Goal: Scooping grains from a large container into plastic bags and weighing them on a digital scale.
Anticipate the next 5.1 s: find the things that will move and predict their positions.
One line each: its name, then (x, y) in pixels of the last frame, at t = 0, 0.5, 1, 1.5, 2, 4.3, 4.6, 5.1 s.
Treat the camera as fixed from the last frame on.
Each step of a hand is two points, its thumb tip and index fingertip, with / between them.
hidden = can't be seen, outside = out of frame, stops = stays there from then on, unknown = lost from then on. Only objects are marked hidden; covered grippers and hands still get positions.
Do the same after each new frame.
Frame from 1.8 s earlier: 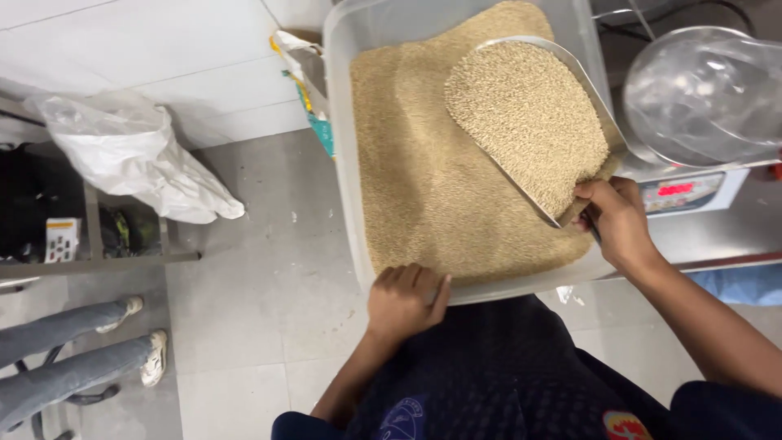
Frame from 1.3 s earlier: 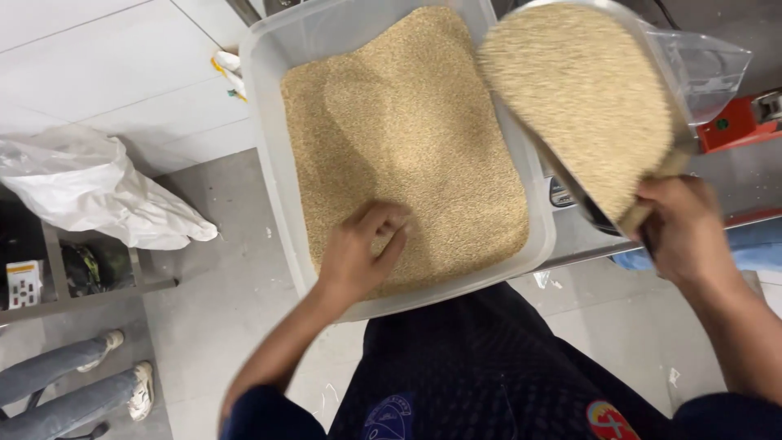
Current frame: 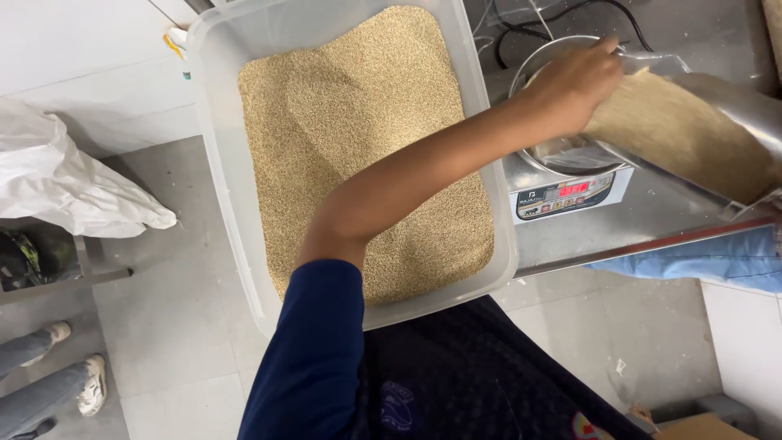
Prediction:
metal scoop: hidden hidden (517, 181) (381, 151) (394, 133) hidden hidden hidden
clear plastic bag: (586, 120) (614, 108) (565, 124) (565, 124) (565, 124) (614, 98) (614, 87) (591, 78)
left hand: (588, 87)/(605, 77) (583, 88)/(602, 72) (343, 185)/(340, 159) (340, 289)/(326, 276) (342, 288)/(329, 277) (571, 94)/(583, 84) (621, 124)/(628, 111) (647, 128)/(645, 132)

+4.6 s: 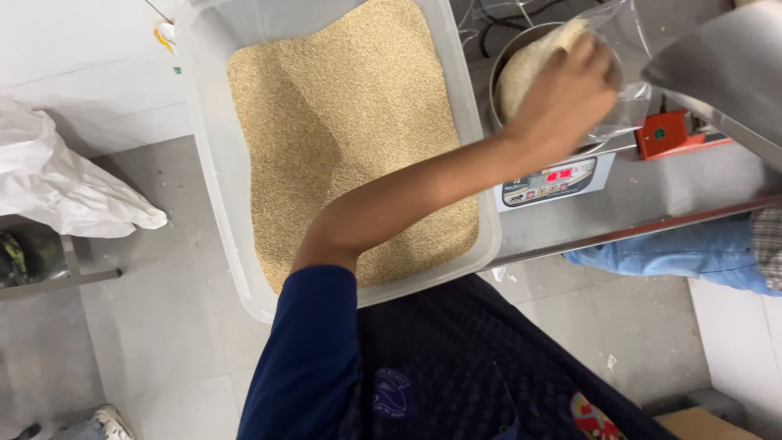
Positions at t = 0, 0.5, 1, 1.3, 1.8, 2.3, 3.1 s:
metal scoop: hidden hidden (550, 170) (475, 194) (399, 153) (396, 157) (424, 129)
clear plastic bag: (574, 71) (555, 64) (559, 95) stops
left hand: (582, 107)/(588, 94) (608, 113)/(607, 116) (356, 202)/(350, 189) (322, 238)/(307, 220) (327, 253)/(313, 238) (316, 255)/(304, 241) (282, 226)/(272, 204)

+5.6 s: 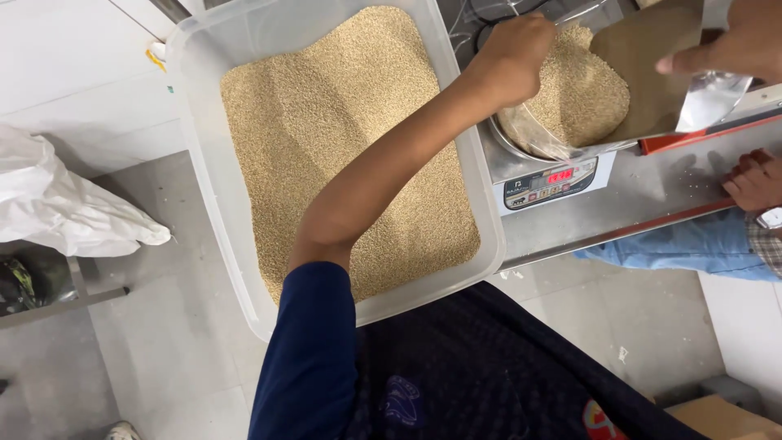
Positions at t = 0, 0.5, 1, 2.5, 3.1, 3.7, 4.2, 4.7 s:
metal scoop: (654, 73) (707, 133) (767, 201) (450, 197) (356, 136) stops
clear plastic bag: (568, 95) (574, 85) (566, 94) (526, 121) (526, 121) (576, 50) (585, 39) (578, 38)
left hand: (525, 66)/(538, 50) (528, 62)/(549, 43) (649, 60)/(648, 49) (349, 91)/(341, 81) (259, 223)/(253, 212) outside outside outside

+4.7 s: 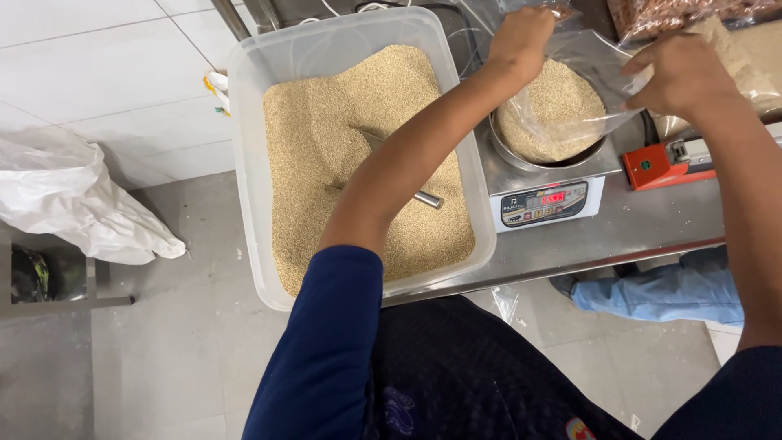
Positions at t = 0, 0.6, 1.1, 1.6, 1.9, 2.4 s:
metal scoop: (364, 149) (364, 149) (364, 149) (364, 149) (364, 149) (379, 185)
clear plastic bag: (560, 98) (563, 104) (560, 99) (555, 97) (547, 94) (585, 127)
left hand: (527, 42)/(540, 30) (531, 108)/(526, 102) (513, 106)/(524, 92) outside (537, 15)/outside (338, 258)/(336, 243)
right hand: (630, 106)/(629, 73) (597, 137)/(598, 120) (624, 134)/(611, 114) (605, 74)/(628, 58) (613, 59)/(646, 40) (425, 218)/(438, 208)

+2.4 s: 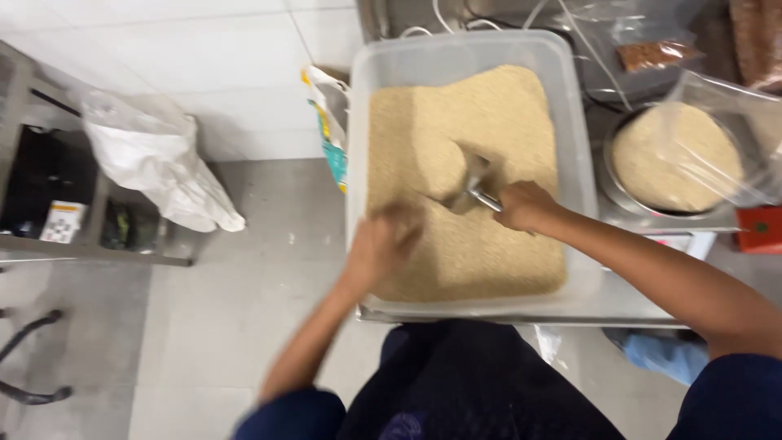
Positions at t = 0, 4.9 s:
metal scoop: (457, 177) outside
left hand: (423, 232)/(423, 218) (695, 69)/(691, 67)
right hand: (496, 217)/(511, 210) outside

